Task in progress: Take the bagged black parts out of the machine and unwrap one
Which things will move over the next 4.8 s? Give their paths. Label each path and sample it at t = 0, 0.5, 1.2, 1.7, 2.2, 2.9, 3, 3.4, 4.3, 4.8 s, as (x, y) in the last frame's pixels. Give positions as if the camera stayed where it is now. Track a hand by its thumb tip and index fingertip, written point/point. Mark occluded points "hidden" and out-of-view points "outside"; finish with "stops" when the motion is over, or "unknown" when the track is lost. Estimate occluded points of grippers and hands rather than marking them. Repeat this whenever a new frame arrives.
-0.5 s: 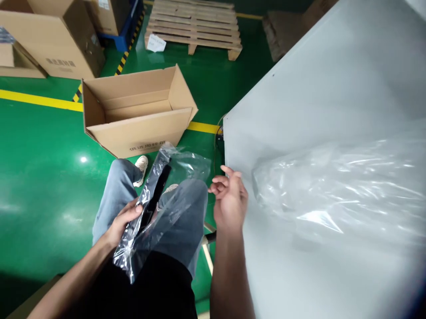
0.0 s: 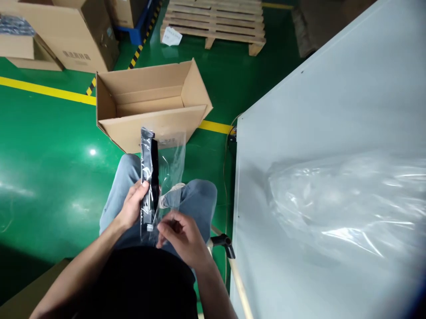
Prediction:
black plastic part in clear bag: (151, 182) (154, 185) (152, 177) (154, 166) (156, 164) (153, 167) (156, 173) (159, 188) (157, 198) (156, 208)
left hand: (150, 177)/(153, 188) (152, 172)/(164, 186) (148, 166)/(156, 179) (154, 174)/(151, 163) (163, 176)/(150, 160) (155, 166)/(155, 171) (151, 168)/(159, 180) (148, 174)/(173, 188) (163, 209)/(164, 197) (159, 224)/(165, 210)
right hand: (155, 220)/(160, 229) (158, 221)/(164, 230) (176, 210)/(174, 219) (154, 208)/(153, 200) (163, 204)/(163, 207) (172, 210)/(167, 200) (185, 199)/(193, 184) (188, 198)/(183, 189) (222, 200)/(222, 179) (200, 155)/(193, 159)

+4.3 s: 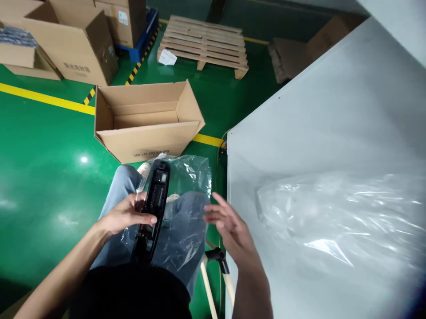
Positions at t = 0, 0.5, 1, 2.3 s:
black plastic part in clear bag: (152, 211) (152, 221) (156, 210) (127, 173)
left hand: (159, 222)/(159, 209) (154, 237)/(160, 223) (152, 226)/(152, 217) (124, 166)/(128, 166)
right hand: (213, 213)/(213, 192) (194, 170)/(187, 174) (201, 152)/(195, 163) (153, 203)/(168, 196)

